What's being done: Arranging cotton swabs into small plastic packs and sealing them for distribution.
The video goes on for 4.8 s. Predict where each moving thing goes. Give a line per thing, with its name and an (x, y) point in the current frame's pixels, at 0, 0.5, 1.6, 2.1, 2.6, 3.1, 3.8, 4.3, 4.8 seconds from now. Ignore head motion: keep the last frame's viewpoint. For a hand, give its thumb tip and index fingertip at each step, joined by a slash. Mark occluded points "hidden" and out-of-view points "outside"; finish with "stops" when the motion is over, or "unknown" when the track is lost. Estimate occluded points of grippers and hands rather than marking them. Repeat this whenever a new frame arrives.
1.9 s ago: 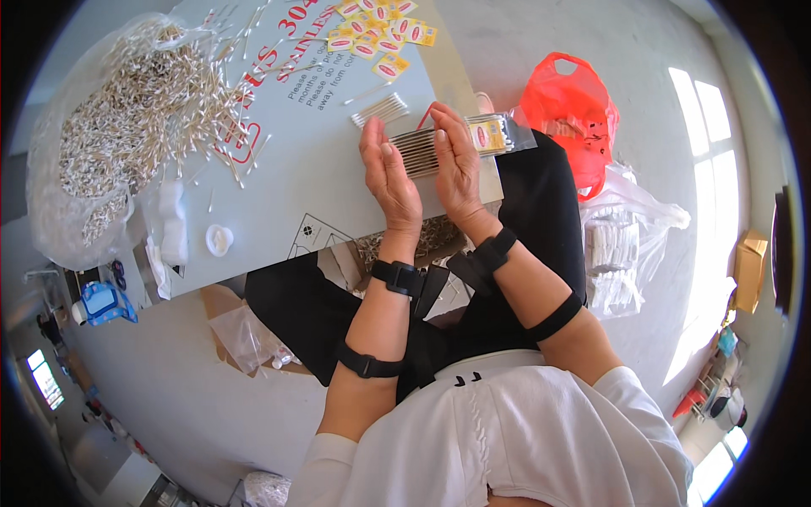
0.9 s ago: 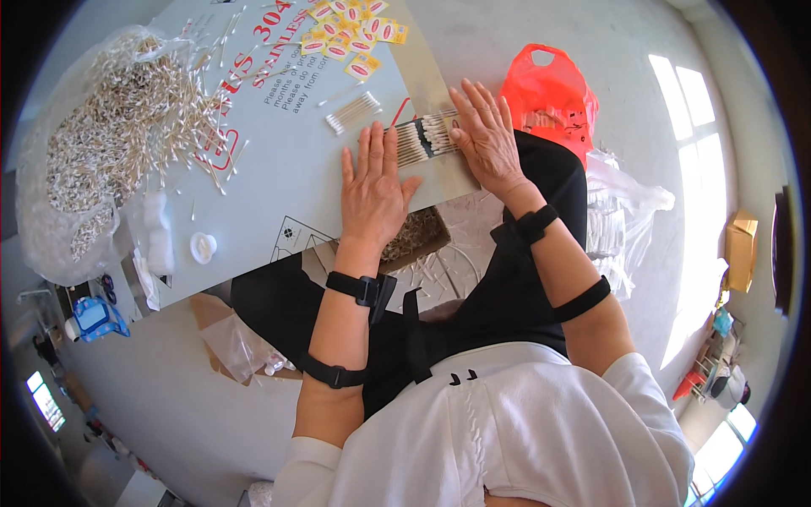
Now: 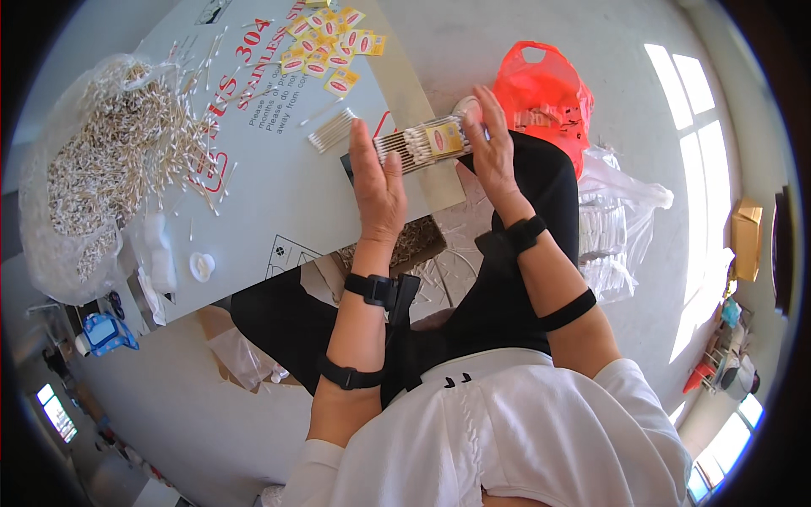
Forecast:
clear plastic pack with yellow label: (444, 137) (439, 139) (448, 139) (455, 137) (466, 133) (465, 135) (465, 137) (477, 134) (461, 135)
bundle of cotton swabs: (403, 150) (410, 147) (418, 145) (416, 146) (414, 147) (420, 146) (449, 142) (439, 143) (439, 140)
left hand: (408, 154)/(370, 118) (383, 138)/(370, 111) (377, 139)/(375, 110) (375, 138)/(377, 108) (368, 141)/(375, 108) (377, 140)/(385, 107) unknown
right hand: (454, 121)/(461, 89) (455, 113)/(443, 107) (474, 114)/(466, 111) (470, 118)/(462, 119) (478, 117)/(467, 120) (468, 130)/(471, 120) (476, 107)/(460, 120) (489, 118)/(481, 119) (448, 144)/(457, 131)

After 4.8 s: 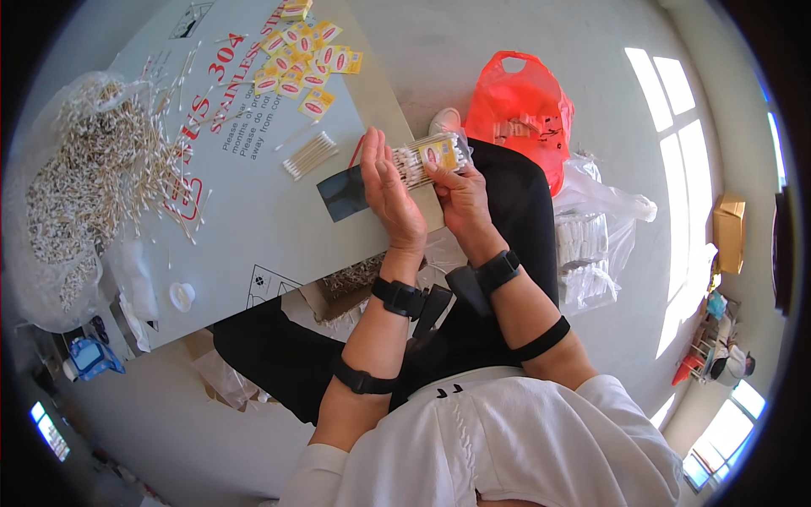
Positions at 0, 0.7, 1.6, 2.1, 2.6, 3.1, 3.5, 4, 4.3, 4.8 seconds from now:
left hand: (378, 161)/(370, 128) (373, 178)/(367, 152) (440, 200)/(394, 158) unknown
right hand: (425, 165)/(434, 151) (472, 117)/(460, 122) (441, 125)/(430, 143) (443, 124)/(431, 143) (442, 126)/(429, 144) (440, 126)/(428, 143) (444, 126)/(432, 141) (456, 123)/(441, 139) (466, 125)/(447, 134) (432, 146)/(429, 145)

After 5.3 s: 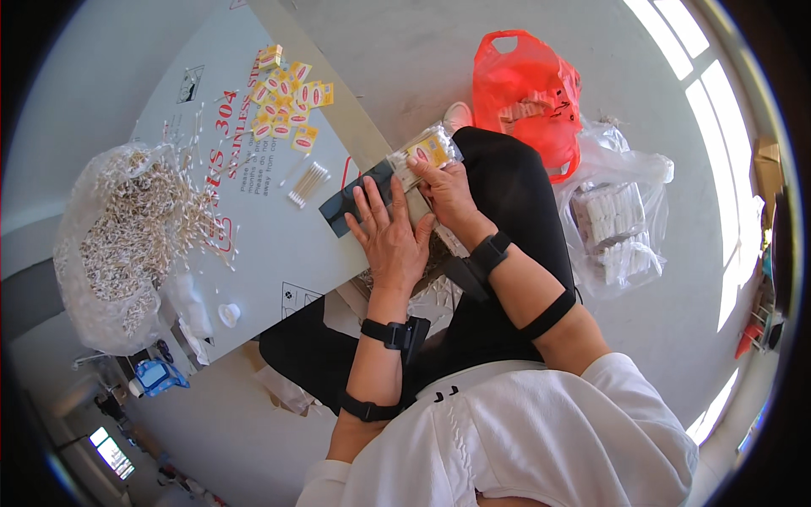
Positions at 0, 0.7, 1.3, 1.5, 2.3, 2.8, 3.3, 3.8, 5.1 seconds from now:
clear plastic pack with yellow label: (427, 152) (423, 153) (425, 154) (424, 154) (421, 151) (406, 162) (397, 170) (394, 174) (398, 178)
bundle of cotton swabs: (418, 157) (414, 159) (419, 158) (418, 158) (421, 151) (406, 162) (397, 170) (394, 174) (398, 178)
left hand: (430, 214)/(394, 179) (423, 212)/(394, 175) (427, 207)/(396, 169) (428, 206)/(397, 168) (428, 177)/(409, 123) (420, 182)/(392, 138) (410, 182)/(383, 140) (414, 180)/(385, 141) (416, 174)/(389, 140)
right hand: (410, 160)/(414, 156) (432, 129)/(429, 137) (437, 132)/(435, 137) (437, 130)/(437, 135) (424, 149)/(411, 154) (429, 134)/(409, 142) (401, 146)/(397, 152) (393, 140)/(399, 155) (389, 149)/(397, 162)

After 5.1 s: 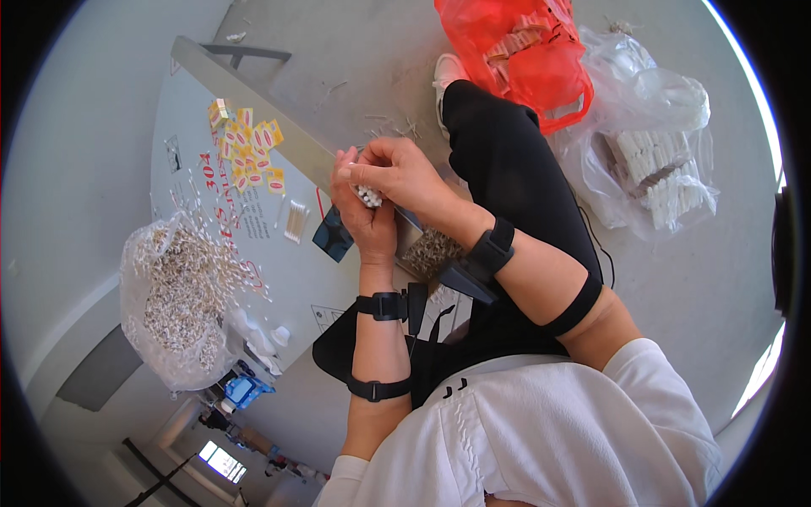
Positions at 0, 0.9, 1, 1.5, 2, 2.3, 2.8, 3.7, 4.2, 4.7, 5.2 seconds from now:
clear plastic pack with yellow label: (369, 194) (388, 164) (387, 164) (378, 166) (387, 163) (381, 167) (368, 179) (390, 165) (406, 147) (431, 122) (418, 130)
bundle of cotton swabs: (369, 194) (388, 164) (387, 164) (378, 166) (387, 163) (381, 167) (368, 179) (384, 171) (403, 153) (429, 125) (417, 131)
left hand: (388, 181)/(349, 154) (399, 171)/(354, 144) (396, 170)/(352, 143) (395, 172)/(353, 147) (341, 136)/(321, 116) (349, 130)/(327, 115) (330, 148)/(318, 128) (403, 199)/(348, 186) (420, 199)/(357, 185) (438, 201)/(380, 179) (431, 207)/(383, 187)
right hand: (343, 174)/(362, 177) (378, 168)/(391, 173) (377, 169)/(389, 173) (361, 182)/(371, 167) (438, 108)/(369, 128) (420, 114)/(340, 141) (396, 138)/(336, 156) (388, 127)/(383, 143) (388, 134)/(397, 130) (395, 102)/(423, 105) (392, 102)/(412, 123)

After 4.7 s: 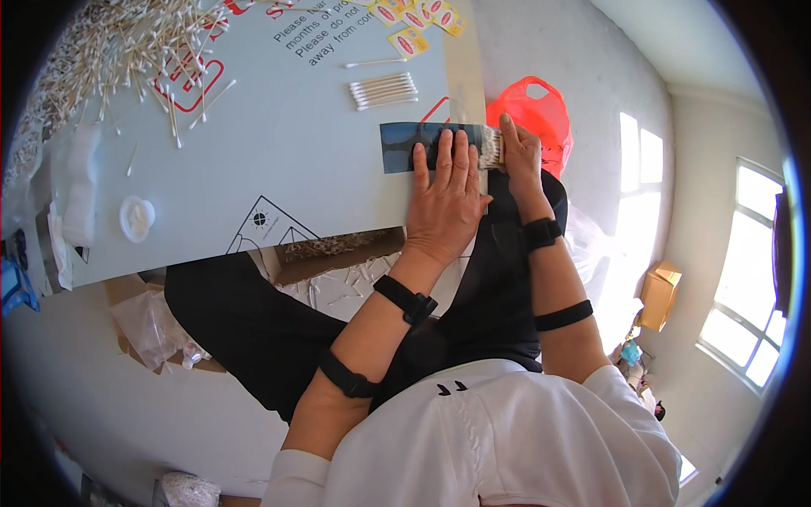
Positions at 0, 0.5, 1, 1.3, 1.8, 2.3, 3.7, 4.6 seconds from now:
clear plastic pack with yellow label: (494, 147) (491, 143) (501, 148) (495, 146) (487, 146) (482, 146) (469, 144) (471, 142)
bundle of cotton swabs: (490, 147) (490, 143) (494, 148) (488, 144) (479, 145) (475, 144) (463, 143) (464, 142)
left hand: (487, 200)/(471, 147) (489, 200)/(481, 156) (360, 132)/(350, 97) (338, 138)/(328, 105) (418, 177)/(424, 152) (453, 152)/(448, 154) (459, 137)/(459, 143) (468, 169)/(461, 152)
right hand: (501, 116)/(495, 133) (506, 115)/(489, 136) (533, 115)/(517, 130) (536, 136)/(511, 130) (525, 126)/(507, 121) (507, 118)/(492, 131) (474, 119)/(478, 143) (492, 128)/(491, 137)

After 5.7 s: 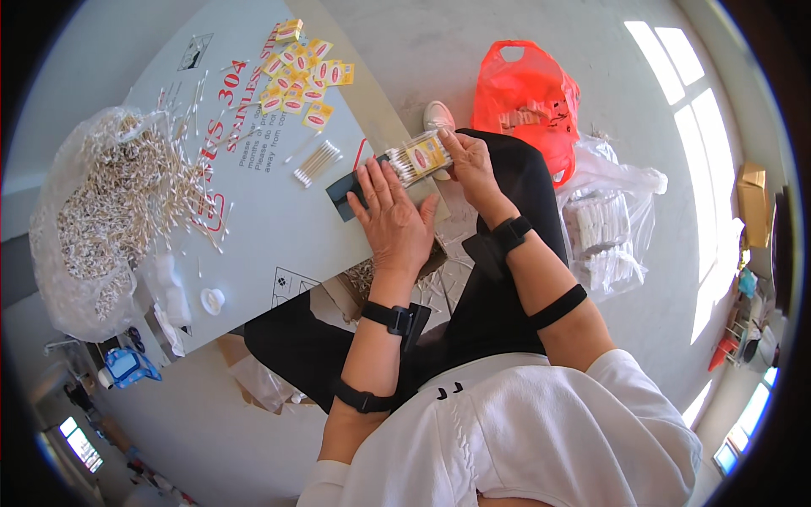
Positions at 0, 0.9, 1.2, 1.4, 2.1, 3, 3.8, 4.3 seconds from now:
clear plastic pack with yellow label: (424, 155) (431, 154) (435, 150) (440, 148) (447, 144) stops
bundle of cotton swabs: (414, 158) (425, 156) (431, 152) (436, 151) (444, 146) (446, 146) (434, 150) (436, 149)
left hand: (431, 196)/(381, 163) (440, 197)/(398, 161) (436, 193)/(397, 164) (441, 196)/(408, 169) (442, 194)/(415, 167) (433, 194)/(421, 173) (454, 188)/(404, 156) (448, 183)/(402, 144)
right hand: (443, 125)/(433, 147) (439, 124)/(436, 150) (445, 122)/(440, 143) (447, 118)/(444, 140) (453, 115)/(446, 135) (456, 115)/(446, 136) (447, 115)/(446, 141) (462, 130)/(462, 138)

